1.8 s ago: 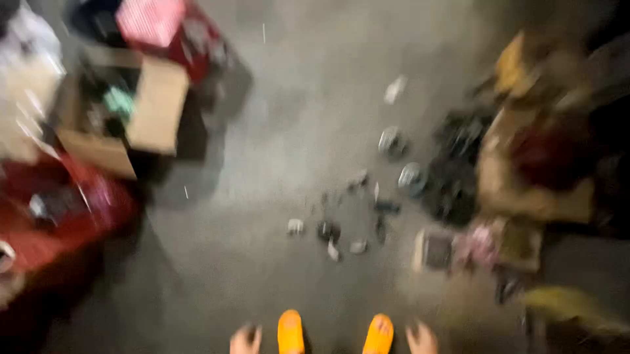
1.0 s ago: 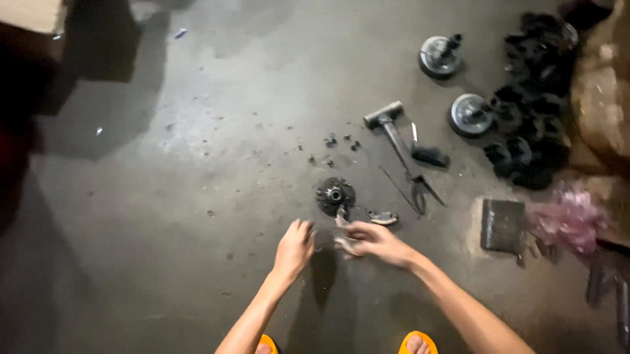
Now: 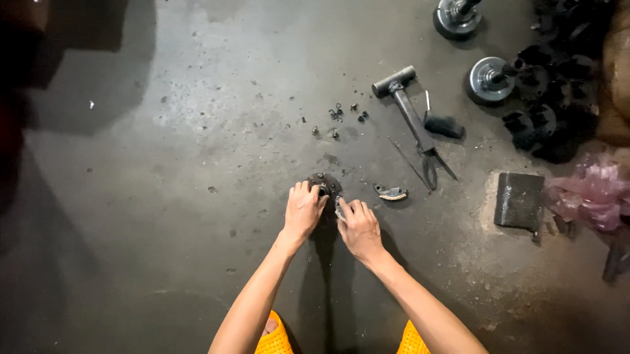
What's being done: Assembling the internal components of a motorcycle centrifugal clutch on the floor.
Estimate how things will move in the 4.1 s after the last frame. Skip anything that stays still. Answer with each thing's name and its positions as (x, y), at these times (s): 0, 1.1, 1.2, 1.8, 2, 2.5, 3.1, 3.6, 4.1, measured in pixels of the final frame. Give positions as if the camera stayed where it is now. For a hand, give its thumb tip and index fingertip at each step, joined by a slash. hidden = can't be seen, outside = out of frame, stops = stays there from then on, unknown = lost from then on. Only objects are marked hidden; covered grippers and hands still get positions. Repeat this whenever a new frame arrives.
curved clutch shoe: (341, 209) (345, 226) (346, 226) (361, 239) (364, 240) (360, 240) (363, 240) (367, 244) (349, 231)
dark metal pliers: (429, 170) (450, 158) (455, 162) (472, 213) (469, 213) (463, 214) (378, 230) (377, 227) (422, 238)
left hand: (328, 200)/(317, 194) (349, 222)/(350, 215) (342, 215)/(350, 213) (361, 227)/(369, 226) (366, 228)/(374, 227) (359, 229)/(367, 228) (363, 229)/(370, 231) (371, 237)/(375, 235) (347, 225)/(347, 221)
right hand: (340, 220)/(340, 200) (430, 174)/(438, 172) (435, 181)/(443, 177) (436, 206)/(425, 199) (430, 201)/(415, 216) (452, 207)/(441, 200) (385, 231)/(376, 229) (391, 239)/(385, 232) (348, 238)/(349, 218)

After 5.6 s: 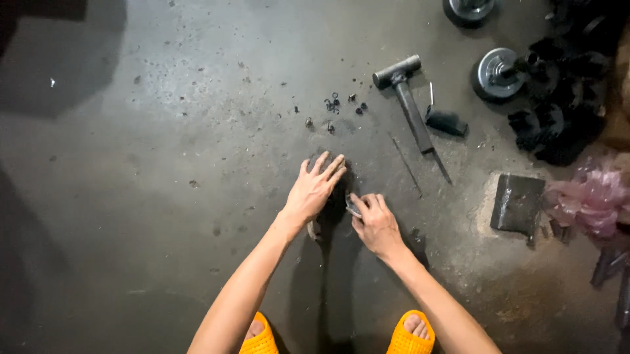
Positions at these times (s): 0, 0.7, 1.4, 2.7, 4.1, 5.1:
round black clutch plate with hub: (333, 195) (336, 197) (335, 188) (337, 201) (332, 195) (343, 208)
curved clutch shoe: (352, 206) (355, 192) (355, 192) hidden hidden hidden
left hand: (331, 184)/(343, 169) (303, 176)/(310, 161) (336, 204)/(334, 187) (335, 217)/(330, 174) (339, 207)/(317, 174) (323, 212)/(336, 183)
right hand: (356, 215)/(354, 197) (377, 112)/(377, 106) (347, 183)/(347, 179) (363, 123)/(367, 113) (345, 196)/(351, 192) (373, 142)/(368, 134)

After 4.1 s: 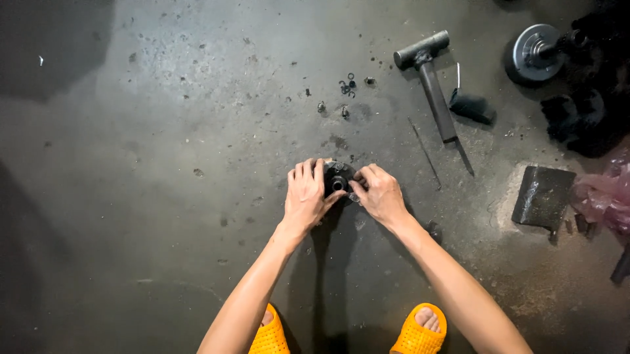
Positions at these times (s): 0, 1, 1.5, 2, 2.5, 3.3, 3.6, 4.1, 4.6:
round black clutch plate with hub: (338, 183) (348, 197) (345, 185) (348, 175) (346, 178) (367, 203) (372, 219) (378, 247) (367, 242)
left hand: (345, 196)/(322, 160) (328, 201)/(343, 171) (330, 220)/(340, 161) (339, 212)/(333, 156) (333, 216)/(338, 154) (377, 242)/(361, 177) (383, 252)/(372, 189) (368, 236)/(385, 216) (380, 285)/(376, 203)
right hand: (351, 184)/(358, 180) (384, 128)/(379, 118) (370, 113)/(372, 106) (364, 179)/(369, 175) (368, 185)/(374, 167) (397, 168)/(383, 183) (398, 186)/(382, 202) (356, 276)/(395, 219) (375, 271)/(368, 201)

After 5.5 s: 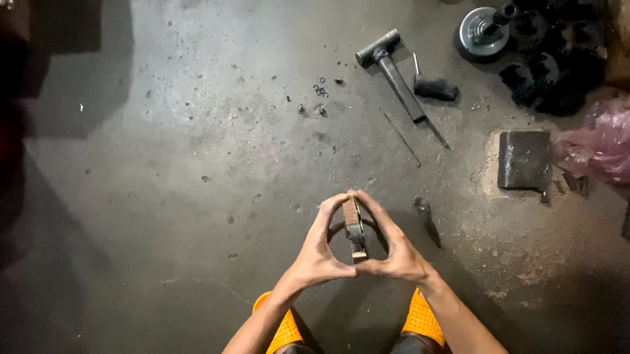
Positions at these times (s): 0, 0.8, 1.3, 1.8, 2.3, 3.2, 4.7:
round black clutch plate with hub: (355, 229) (354, 216) (334, 178) (350, 176) stops
left hand: (370, 270)/(349, 197) (358, 251)/(351, 189) (343, 198)/(355, 167) (327, 129)/(325, 108) (333, 86)/(332, 78) (327, 192)/(330, 189) (333, 96)/(335, 93)
right hand: (349, 278)/(359, 194) (360, 251)/(354, 189) (382, 166)/(385, 150) (344, 96)/(348, 91) (366, 106)/(361, 105) (342, 161)/(345, 159) (369, 195)/(368, 193)

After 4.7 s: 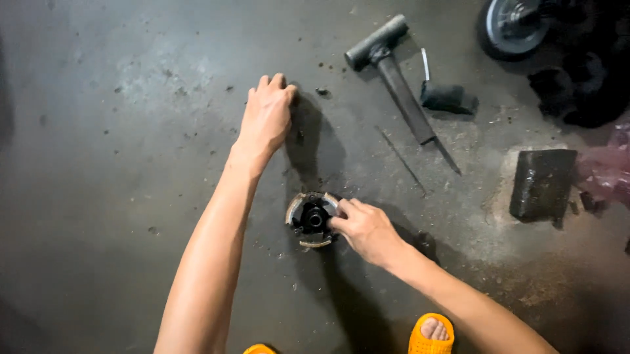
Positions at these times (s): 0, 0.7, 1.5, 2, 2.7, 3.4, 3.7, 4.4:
dark metal pliers: (427, 246) (431, 233) (327, 191) (320, 211) (341, 209) (369, 209) (373, 234) (348, 211)
left hand: (286, 103)/(289, 98) (272, 87)/(278, 75) (292, 179)/(288, 174) (305, 198)/(304, 197) (315, 208)/(316, 207) (326, 258)/(333, 255) (305, 203)/(305, 201) (316, 187)/(314, 185)
right hand: (337, 227)/(337, 226) (423, 237)/(433, 227) (329, 197)/(326, 215) (320, 213)/(332, 238) (316, 213)/(322, 221) (353, 211)/(351, 221) (374, 231)/(368, 247) (351, 202)/(345, 204)

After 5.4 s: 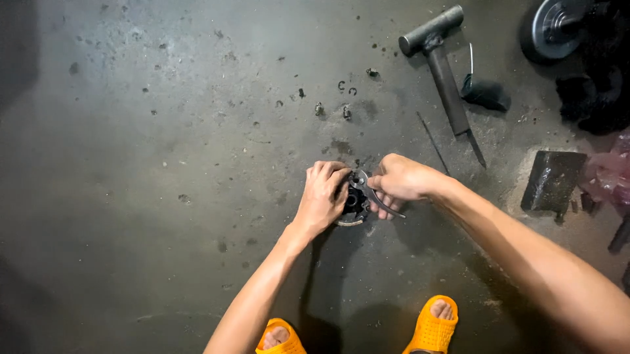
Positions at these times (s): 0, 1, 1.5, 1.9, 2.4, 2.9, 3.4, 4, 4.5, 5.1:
round black clutch plate with hub: (350, 200) (356, 198) (351, 196) (351, 196) (351, 196) (351, 196) (351, 196) (351, 196) (357, 193) (363, 188)
dark metal pliers: (373, 194) (366, 167) (452, 166) (400, 155) (367, 154) (371, 167) (366, 196) (414, 178) (404, 182) (399, 181)
small black circlip: (342, 86) (342, 86) (347, 102) (351, 115) (358, 134) (362, 160) hidden hidden hidden hidden
left hand: (345, 184)/(352, 172) (354, 228)/(343, 173) (326, 92)/(324, 76) (327, 93)/(329, 74) (360, 144)/(359, 120) (364, 161)/(366, 159) (335, 184)/(333, 182) (355, 187)/(349, 183) (362, 161)/(354, 164) (369, 162)/(362, 167)
right hand: (373, 180)/(375, 198) (368, 164)/(366, 183) (429, 172)/(416, 174) (393, 171)/(386, 167) (375, 162)/(367, 184) (377, 176)/(378, 205) (367, 204)/(358, 209) (411, 184)/(398, 192) (404, 189)/(393, 199) (401, 186)/(390, 190)

